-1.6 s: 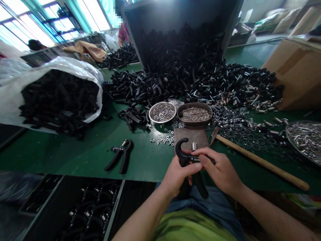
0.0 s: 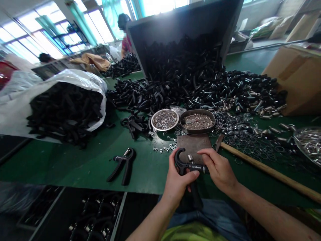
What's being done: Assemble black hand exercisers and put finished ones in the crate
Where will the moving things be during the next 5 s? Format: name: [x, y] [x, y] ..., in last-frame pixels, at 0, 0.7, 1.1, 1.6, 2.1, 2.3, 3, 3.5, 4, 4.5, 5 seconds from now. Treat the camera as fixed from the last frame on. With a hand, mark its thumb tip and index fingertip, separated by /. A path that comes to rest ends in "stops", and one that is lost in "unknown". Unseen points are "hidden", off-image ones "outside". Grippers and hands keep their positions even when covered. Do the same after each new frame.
black hand exerciser: [188, 173] [189, 170] [187, 171] [191, 162] [190, 160] [190, 160] [190, 160] [190, 160] [191, 161] [195, 162] [194, 161]
wooden-handled hammer: [268, 169] [268, 169] [268, 169] [268, 169] [268, 169] [268, 169] [268, 169] [268, 169] [268, 169] [270, 161] [245, 163]
left hand: [197, 171]/[178, 150] [196, 173]/[180, 147] [198, 178]/[182, 152] [186, 152]/[181, 140] [150, 131]/[151, 129] [149, 127]/[150, 126] [155, 120]/[156, 119] [163, 128]/[163, 127] [185, 153]/[186, 152] [190, 155]/[193, 155] [187, 165]/[192, 155]
right hand: [204, 158]/[199, 156] [194, 154]/[190, 165] [188, 161]/[192, 166] [194, 147]/[198, 150] [174, 111]/[172, 113] [172, 112]/[171, 114] [174, 114]/[174, 116] [191, 137]/[191, 140] [192, 143]/[191, 144] [238, 154]/[242, 153] [218, 153]/[210, 144]

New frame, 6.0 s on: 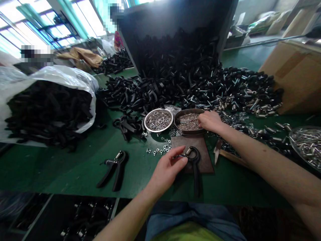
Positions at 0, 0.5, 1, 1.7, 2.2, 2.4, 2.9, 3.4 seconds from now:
wooden-handled hammer: [253, 169] [253, 169] [253, 169] [253, 169] [253, 169] [257, 174] [258, 170] [246, 171]
left hand: [187, 159]/[186, 148] [192, 125]/[191, 124] [193, 125]/[193, 124] [179, 150]/[177, 152] [190, 161]/[189, 161] [191, 161]/[190, 161] [191, 161]/[190, 161] [190, 160]/[188, 156]
right hand: [199, 125]/[200, 124] [203, 118]/[201, 118] [196, 142]/[195, 142] [192, 147]/[191, 149] [197, 148]/[194, 145] [220, 154]/[219, 150] [238, 155]/[230, 146] [225, 155]/[215, 143]

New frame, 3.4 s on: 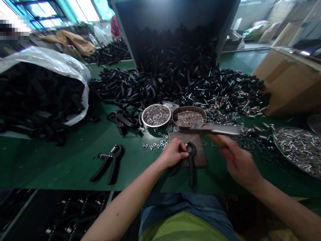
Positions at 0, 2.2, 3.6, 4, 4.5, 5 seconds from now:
black hand exerciser: [187, 159] hidden [112, 162] stops
wooden-handled hammer: [240, 159] [248, 153] [256, 164] stops
black plastic exerciser handle: hidden hidden [142, 145] [148, 150] [177, 162] [181, 161]
small metal spring: hidden hidden hidden [228, 122] [228, 127] [217, 131]
left hand: [187, 154]/[184, 151] [144, 106]/[147, 107] [141, 148]/[143, 147] [159, 144]/[155, 142] [190, 159]/[185, 155] [193, 156]/[189, 151]
right hand: [219, 149]/[211, 138] [239, 154]/[233, 147] [220, 107]/[220, 106] [226, 119]/[231, 124] [227, 126]/[230, 126] [220, 131]/[219, 127]

